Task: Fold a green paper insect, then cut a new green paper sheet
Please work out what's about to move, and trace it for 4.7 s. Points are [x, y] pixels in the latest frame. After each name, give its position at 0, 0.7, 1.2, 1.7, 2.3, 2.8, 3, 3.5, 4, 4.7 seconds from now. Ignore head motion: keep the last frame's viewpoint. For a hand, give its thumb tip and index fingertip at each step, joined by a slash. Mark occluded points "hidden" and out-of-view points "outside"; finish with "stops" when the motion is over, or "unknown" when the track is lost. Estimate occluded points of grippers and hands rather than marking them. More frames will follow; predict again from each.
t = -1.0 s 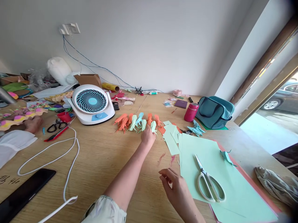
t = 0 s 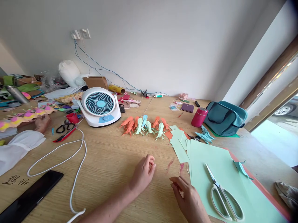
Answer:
left hand: [153, 163]/[154, 161] [153, 166]/[155, 164] [155, 165]/[156, 162] [155, 167]/[157, 162] [154, 164]/[155, 158] [155, 170]/[160, 165] [155, 169]/[159, 166] [151, 165]/[153, 161] [154, 169]/[157, 163] [158, 172]/[163, 164]
right hand: [172, 183]/[169, 183] [166, 181]/[164, 181] [168, 181]/[165, 182] [170, 184]/[168, 185] [171, 180]/[169, 183] [159, 186]/[161, 196] [156, 179]/[157, 188] [159, 182]/[163, 195] [161, 183]/[166, 195] [169, 171]/[169, 180]

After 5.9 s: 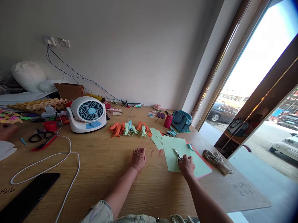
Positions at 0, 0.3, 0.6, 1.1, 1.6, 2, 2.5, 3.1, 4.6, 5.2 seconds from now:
large white-handled scissors: [181, 159] [184, 159] [193, 159] stops
light green paper sheet: [182, 154] [182, 154] [182, 154] [182, 154] [182, 154] [182, 153] [183, 152] [182, 150] [184, 156] [188, 152]
left hand: [144, 156]/[146, 151] [144, 156]/[146, 152] [145, 157]/[147, 153] [145, 158]/[147, 154] [145, 158]/[147, 154] [145, 159]/[147, 155] [145, 159]/[147, 155] [144, 158]/[146, 155] stops
right hand: [181, 159]/[183, 157] [183, 159]/[186, 157] [192, 159]/[194, 159] [183, 170]/[182, 160] [183, 176]/[176, 166] [183, 171]/[176, 168] [183, 166]/[182, 167] [184, 164]/[185, 170] [168, 137]/[168, 138] [182, 126]/[182, 126]

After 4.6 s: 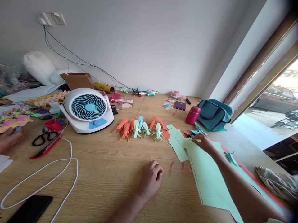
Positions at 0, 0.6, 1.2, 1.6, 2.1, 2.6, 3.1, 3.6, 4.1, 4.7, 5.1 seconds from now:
light green paper sheet: [219, 170] [233, 174] [206, 199] [184, 209] [175, 194] [165, 182] [171, 196] [167, 207] [167, 194] [165, 195] [164, 196]
left hand: [159, 174]/[162, 175] [159, 173]/[162, 174] [163, 176]/[165, 174] [168, 198]/[171, 192] [155, 177]/[158, 174] [153, 176]/[153, 173] [153, 185]/[154, 188] [150, 181]/[146, 188] [146, 175]/[138, 184] [141, 170]/[140, 169] [139, 170]/[136, 160]
right hand: [193, 140]/[193, 140] [223, 131]/[222, 130] [192, 153]/[186, 152] [169, 162]/[164, 159] [193, 173]/[195, 164] [182, 183]/[183, 188] [186, 184]/[187, 190] [185, 183]/[188, 189] [184, 185]/[185, 190] [184, 189]/[187, 193] [180, 185]/[188, 191]

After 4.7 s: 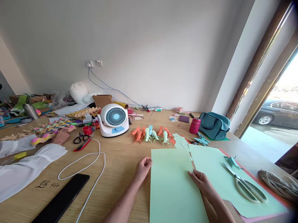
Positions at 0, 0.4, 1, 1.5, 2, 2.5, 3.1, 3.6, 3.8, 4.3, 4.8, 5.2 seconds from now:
light green paper sheet: [173, 185] [172, 186] [171, 184] [171, 184] [172, 180] [173, 179] [168, 176] [168, 179] [168, 178] [166, 176] [165, 180] [164, 176]
left hand: [153, 161]/[152, 162] [151, 161]/[149, 155] [151, 164]/[153, 164] [153, 167]/[156, 166] [157, 165]/[158, 163] [158, 168]/[160, 168] [155, 163]/[155, 162] [154, 164]/[154, 163] [154, 164]/[153, 162] [154, 165]/[154, 162] [154, 164]/[154, 159] [153, 163]/[153, 159]
right hand: [187, 173]/[191, 181] [185, 173]/[192, 181] [183, 173]/[192, 179] [183, 171]/[192, 178] [189, 167]/[195, 177] [192, 167]/[191, 171] [186, 173]/[182, 165] [183, 186]/[176, 178] [183, 186]/[175, 177] [184, 190]/[176, 179] [187, 191]/[179, 183] [187, 182]/[182, 185]

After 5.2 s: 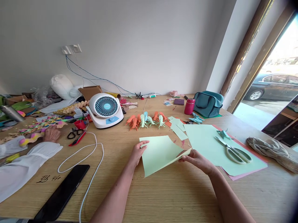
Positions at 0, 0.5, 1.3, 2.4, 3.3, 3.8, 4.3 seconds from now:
light green paper sheet: [161, 155] [167, 150] [167, 148] [169, 152] stops
left hand: [150, 146]/[150, 142] [152, 145]/[155, 144] [154, 145]/[154, 149] [151, 143]/[149, 147] [151, 143]/[146, 135] [151, 143]/[150, 139] [151, 142]/[148, 147]
right hand: [181, 156]/[178, 160] [181, 148]/[178, 149] [181, 146]/[181, 149] [184, 146]/[182, 146] [185, 144]/[185, 138] [186, 144]/[186, 148] [187, 143]/[188, 149]

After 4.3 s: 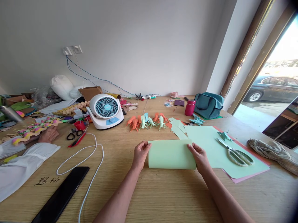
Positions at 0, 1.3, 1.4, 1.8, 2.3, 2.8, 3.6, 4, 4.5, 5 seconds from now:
light green paper sheet: [171, 154] [171, 155] [171, 155] [172, 155] [170, 157] [169, 160] [167, 164] stops
left hand: [152, 144]/[149, 148] [152, 144]/[150, 148] [152, 144]/[150, 148] [152, 144]/[149, 149] [151, 144]/[148, 149] [151, 148]/[147, 152] [148, 153]/[147, 156] [148, 154]/[147, 153] [148, 154]/[147, 152] [148, 154]/[149, 154]
right hand: [188, 145]/[189, 150] [189, 145]/[192, 152] [189, 145]/[192, 152] [188, 145]/[192, 152] [186, 145]/[188, 153] [183, 148]/[188, 155] [181, 154]/[186, 158] [181, 154]/[185, 158] [180, 155]/[182, 152] [180, 155]/[182, 157]

